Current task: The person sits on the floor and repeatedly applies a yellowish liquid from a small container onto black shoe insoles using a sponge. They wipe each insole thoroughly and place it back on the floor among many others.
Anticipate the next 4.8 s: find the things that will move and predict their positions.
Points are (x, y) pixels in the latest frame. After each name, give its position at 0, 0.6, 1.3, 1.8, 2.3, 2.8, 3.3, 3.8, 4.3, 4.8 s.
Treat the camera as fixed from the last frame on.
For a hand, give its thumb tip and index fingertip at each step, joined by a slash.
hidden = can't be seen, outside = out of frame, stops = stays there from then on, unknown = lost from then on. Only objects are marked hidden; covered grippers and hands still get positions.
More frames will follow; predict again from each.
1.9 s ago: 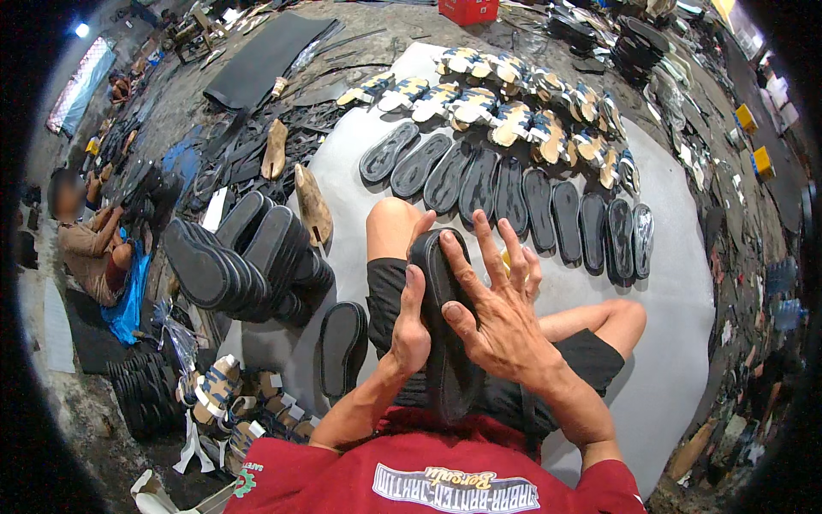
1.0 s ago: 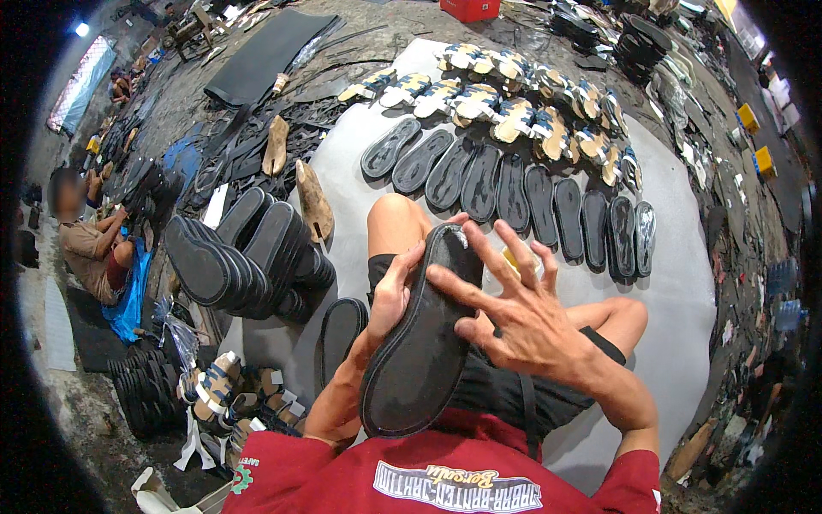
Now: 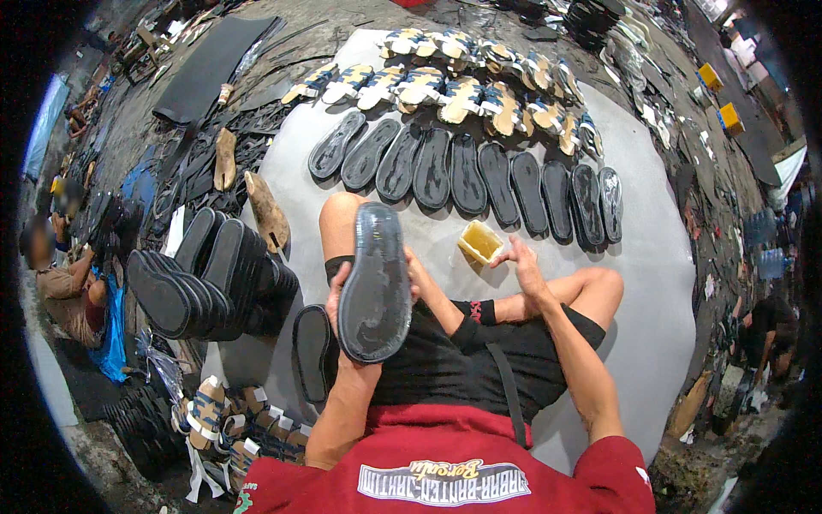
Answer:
black shoe insole: (376, 283) (400, 293) (402, 301) (404, 294) (402, 285) (391, 279) (383, 282) (371, 280) (381, 281) (397, 287)
left hand: (344, 261)/(394, 248) (368, 273)/(412, 263) (381, 275)/(422, 268) (373, 270)/(410, 263) (379, 264)/(414, 257) (370, 259)/(399, 251) (361, 259)/(392, 248) (337, 269)/(381, 254) (349, 265)/(400, 251) (366, 270)/(412, 253)
right hand: (515, 243)/(496, 247) (434, 333)/(416, 291) (436, 299)/(412, 262) (422, 327)/(391, 293) (404, 384)/(367, 354) (417, 373)/(381, 344) (424, 334)/(396, 302) (490, 232)/(484, 219) (495, 261)/(492, 249) (431, 320)/(413, 277)

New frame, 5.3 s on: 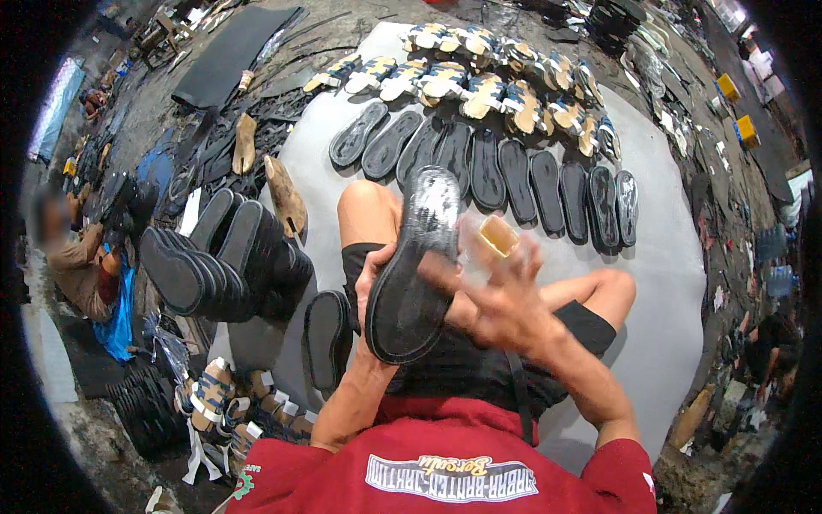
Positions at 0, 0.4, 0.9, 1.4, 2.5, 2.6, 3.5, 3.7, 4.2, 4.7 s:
black shoe insole: (415, 267) (418, 268) (425, 280) (550, 189) (578, 199) stops
black shoe insole: (326, 338) (326, 338) (326, 338) (326, 338) (318, 330) (316, 333) (436, 271) (438, 272) (440, 288) (447, 299)
left hand: (381, 248)/(432, 237) (393, 252)/(438, 244) (402, 250)/(447, 257) (390, 259)/(416, 247) (327, 335)/(295, 321) (315, 331)/(292, 317) (404, 276)/(442, 238) (413, 284)/(445, 240) (402, 275)/(436, 255) (406, 247)/(452, 239)
right hand: (445, 309)/(428, 265) (434, 329)/(415, 288) (476, 292)/(455, 240) (545, 228)/(575, 186) (489, 258)/(490, 240) (496, 255)/(496, 237) (455, 285)/(460, 216) (455, 284)/(464, 213) (450, 266)/(453, 204) (454, 267)/(444, 216)

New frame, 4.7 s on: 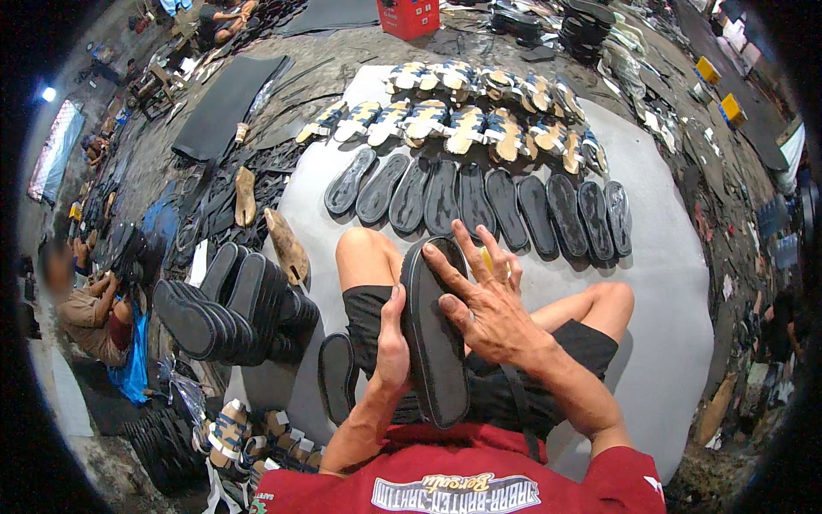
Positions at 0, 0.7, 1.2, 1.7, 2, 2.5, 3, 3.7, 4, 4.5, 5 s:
black shoe insole: (435, 332) (429, 346) (421, 335) (401, 319) (365, 301) (422, 285) (420, 295) (424, 305) (427, 309) (421, 323) (411, 327)
left hand: (394, 287)/(439, 275) (394, 280)/(446, 278) (383, 276)/(429, 263) (352, 294)/(401, 279) (327, 286)/(369, 265) (383, 274)/(426, 259) (391, 278)/(410, 241) (401, 283)/(423, 255) (404, 288)/(435, 263) (414, 292)/(446, 272) (354, 299)/(385, 247)
right hand: (440, 301)/(427, 255) (446, 333)/(418, 300) (438, 375)/(403, 343) (499, 273)/(493, 268) (507, 270)/(498, 260) (499, 313)/(439, 296) (452, 298)/(434, 257) (434, 357)/(402, 327) (434, 368)/(400, 342) (462, 366)/(423, 345) (414, 354)/(440, 249)

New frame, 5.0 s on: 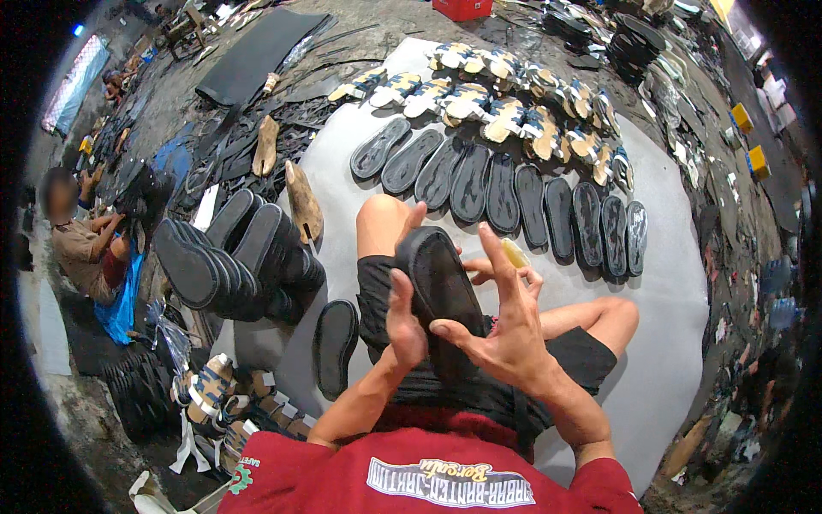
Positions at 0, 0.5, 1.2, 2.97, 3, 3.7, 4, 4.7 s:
black shoe insole: (443, 306) (451, 330) (427, 344) (444, 313) (439, 309) (436, 306) stops
left hand: (384, 267)/(420, 218) (390, 256)/(437, 220) (416, 241)/(468, 236) (415, 276)/(463, 275) (414, 275)/(460, 273) (419, 267)/(458, 269) (419, 265)/(456, 264) (425, 267)/(458, 260)
right hand: (434, 335)/(481, 231) (437, 315)/(437, 249) (461, 310)/(442, 264) (465, 334)/(459, 285) (461, 346)/(453, 297) (461, 325)/(446, 281) (454, 326)/(441, 280) (426, 380)/(401, 336)

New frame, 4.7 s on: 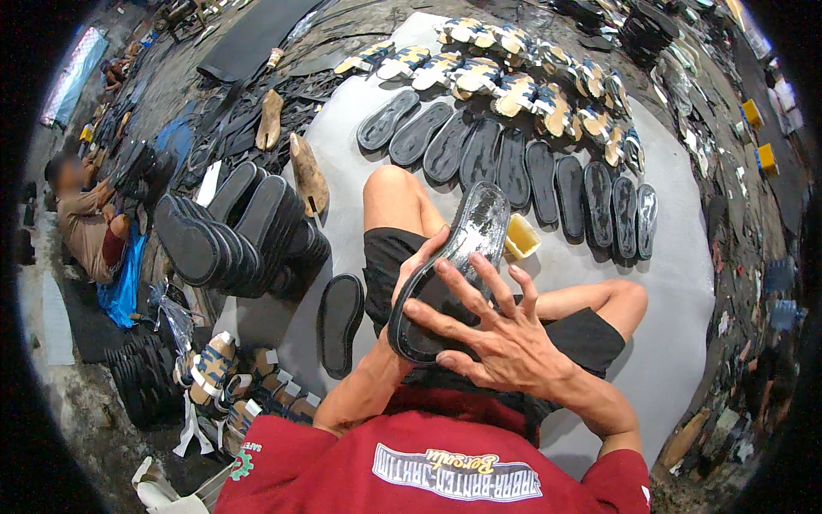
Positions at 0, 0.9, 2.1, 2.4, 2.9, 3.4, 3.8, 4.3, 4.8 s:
black shoe insole: (450, 274) (446, 258) (567, 181) (570, 179) (575, 188) stops
black shoe insole: (340, 324) (340, 324) (340, 324) (340, 324) (338, 321) (332, 331) (412, 278) (443, 262) (459, 262)
left hand: (435, 240)/(470, 233) (424, 220)/(480, 228) (334, 263)/(343, 245) (322, 294)/(323, 285) (353, 337)/(312, 314) (326, 329)/(309, 310) (328, 244)/(399, 221) (382, 280)/(429, 230) (408, 274)/(442, 227)
right hand: (435, 358)/(410, 311) (444, 363)/(414, 339) (546, 209)/(583, 179) (554, 206)/(587, 181) (510, 249)/(517, 226) (525, 245)/(525, 234) (591, 208)/(544, 219) (451, 279)/(451, 208) (444, 275)/(459, 202)

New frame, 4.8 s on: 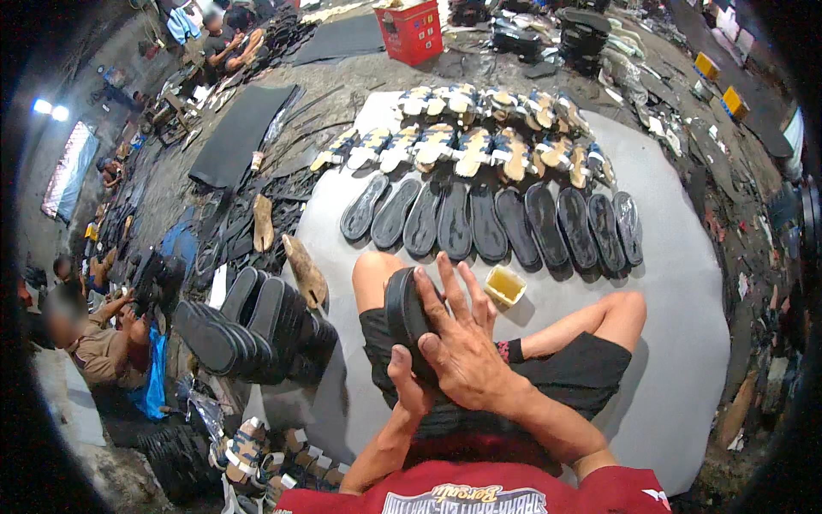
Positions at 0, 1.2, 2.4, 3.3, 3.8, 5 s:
black shoe insole: (416, 329) (426, 365) (406, 340) (413, 319) (434, 314) (433, 327)
left hand: (388, 345)/(416, 299) (381, 305)/(430, 290) (368, 281)/(428, 271) (375, 298)/(426, 289) (400, 298)/(426, 283) (408, 302)/(436, 291)
right hand: (417, 340)/(417, 277) (434, 347)/(409, 302) (442, 421)/(399, 390) (536, 281)/(526, 288) (446, 343)/(434, 292) (442, 383)/(415, 349)

